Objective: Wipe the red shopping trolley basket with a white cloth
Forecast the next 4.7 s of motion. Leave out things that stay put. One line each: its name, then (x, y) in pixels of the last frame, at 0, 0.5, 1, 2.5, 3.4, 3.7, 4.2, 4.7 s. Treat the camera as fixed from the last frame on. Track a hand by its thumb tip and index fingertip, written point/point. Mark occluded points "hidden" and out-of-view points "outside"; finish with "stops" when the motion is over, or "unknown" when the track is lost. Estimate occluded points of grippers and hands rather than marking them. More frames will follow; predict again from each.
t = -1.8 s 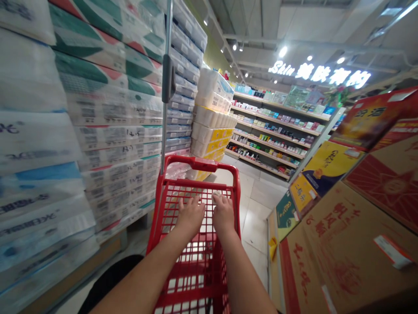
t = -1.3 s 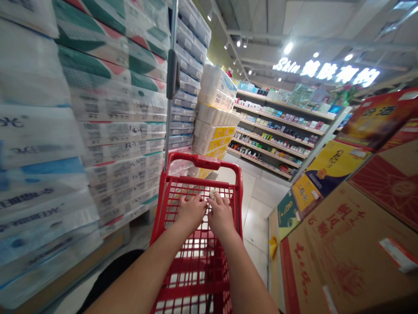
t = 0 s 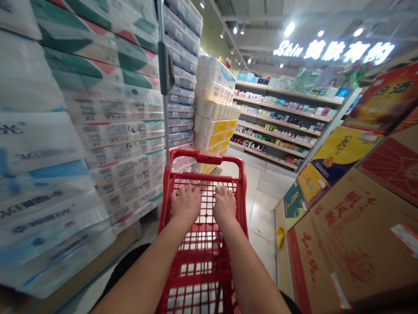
white cloth: (219, 189) (207, 191) (205, 193) (217, 193) (218, 190) (219, 190) (212, 192) (226, 192)
left hand: (201, 195)/(199, 193) (200, 197)/(200, 198) (201, 196)/(199, 198) (202, 196)/(198, 199) (204, 195)/(199, 199) (203, 194)/(199, 198) (208, 193)/(205, 197) (211, 192)/(207, 197)
right hand: (218, 202)/(213, 199) (211, 208)/(203, 194) (211, 206)/(203, 195) (217, 205)/(210, 196) (218, 205)/(210, 195) (219, 204)/(211, 196) (218, 204)/(209, 196) (225, 204)/(217, 196)

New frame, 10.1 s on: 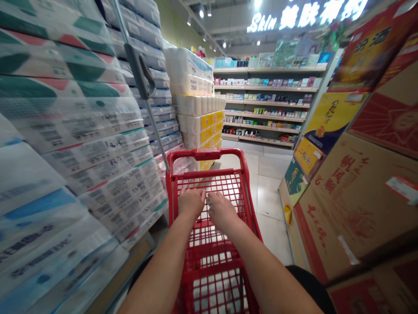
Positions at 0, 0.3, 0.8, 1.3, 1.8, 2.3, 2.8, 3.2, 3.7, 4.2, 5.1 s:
white cloth: (210, 197) (215, 197) (217, 190) (209, 190) (221, 186) (219, 178) (218, 181) (227, 182) (221, 181) (222, 180) (212, 184)
red shopping trolley: (212, 232) (211, 232) (211, 231) (212, 231) (211, 230) (210, 224) (212, 222) (218, 221) (219, 214) (214, 215) (213, 220)
left hand: (206, 190)/(203, 195) (206, 190)/(203, 194) (206, 190)/(203, 195) (205, 190)/(203, 194) (206, 189)/(203, 194) (205, 183)/(204, 186) (207, 183)/(207, 188) (213, 184)/(214, 185) (213, 179)/(213, 180) (209, 180)/(209, 180) (207, 181)/(207, 185)
right hand: (217, 203)/(212, 195) (221, 202)/(215, 200) (218, 199)/(212, 198) (217, 198)/(208, 191) (223, 194)/(216, 188) (220, 189)/(214, 179) (221, 191)/(215, 180) (232, 195)/(222, 181) (228, 189)/(219, 181) (225, 190)/(216, 182) (220, 192)/(211, 186)

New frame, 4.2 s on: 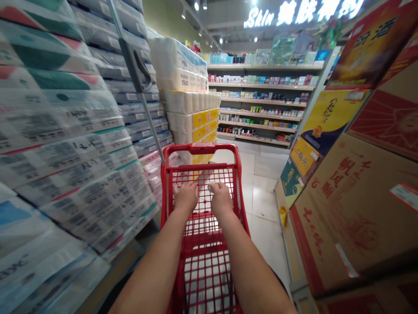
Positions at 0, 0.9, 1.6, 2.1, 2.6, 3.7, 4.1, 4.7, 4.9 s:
white cloth: (212, 187) (199, 193) (205, 190) (212, 189) (213, 183) (211, 188) (210, 189) (214, 195) (201, 207)
red shopping trolley: (202, 227) (199, 234) (199, 236) stops
right hand: (215, 198)/(206, 189) (208, 201)/(198, 195) (210, 201)/(201, 194) (214, 199)/(206, 191) (219, 195)/(209, 184) (212, 201)/(204, 193) (211, 200)/(204, 195) (214, 203)/(209, 196) (206, 207)/(199, 203)

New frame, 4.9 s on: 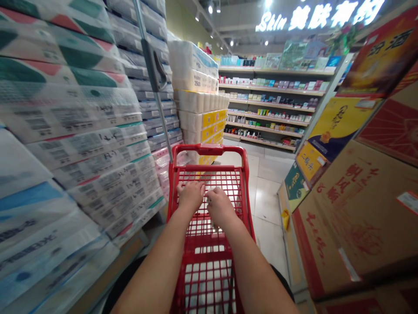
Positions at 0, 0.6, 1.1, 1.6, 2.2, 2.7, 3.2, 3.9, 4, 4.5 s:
white cloth: (210, 200) (214, 191) (208, 181) (203, 182) (198, 196) (201, 213) (208, 238) (207, 242) (208, 241) (208, 199)
red shopping trolley: (208, 228) (208, 225) (207, 214) (201, 215) (194, 229) (194, 228) (190, 227) (187, 236) (187, 238) (193, 230)
left hand: (204, 185)/(204, 185) (203, 184)/(204, 185) (201, 179)/(202, 179) (191, 179)/(193, 179) (186, 189)/(189, 190) (186, 188)/(189, 189) (182, 187)/(185, 186) (181, 212)/(183, 206) (182, 212)/(185, 207) (189, 210)/(188, 212)
right hand: (215, 200)/(209, 196) (215, 196)/(209, 191) (210, 188)/(202, 184) (207, 187)/(198, 181) (200, 201)/(191, 196) (202, 215)/(202, 207) (197, 212)/(195, 212) (198, 217)/(195, 211) (199, 217)/(196, 211) (208, 199)/(206, 188)

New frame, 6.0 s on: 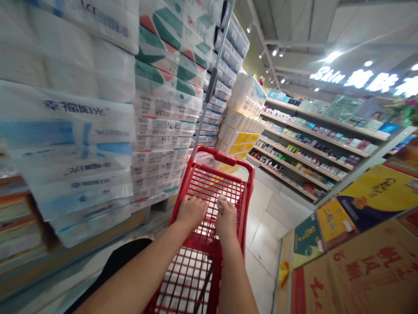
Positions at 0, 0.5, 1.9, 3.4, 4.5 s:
white cloth: (221, 205) (220, 206) (226, 202) (210, 233) (231, 210)
right hand: (222, 213)/(216, 202) (224, 212)/(219, 200) (224, 210)/(221, 200) (219, 217)/(215, 214) (233, 211)/(233, 199)

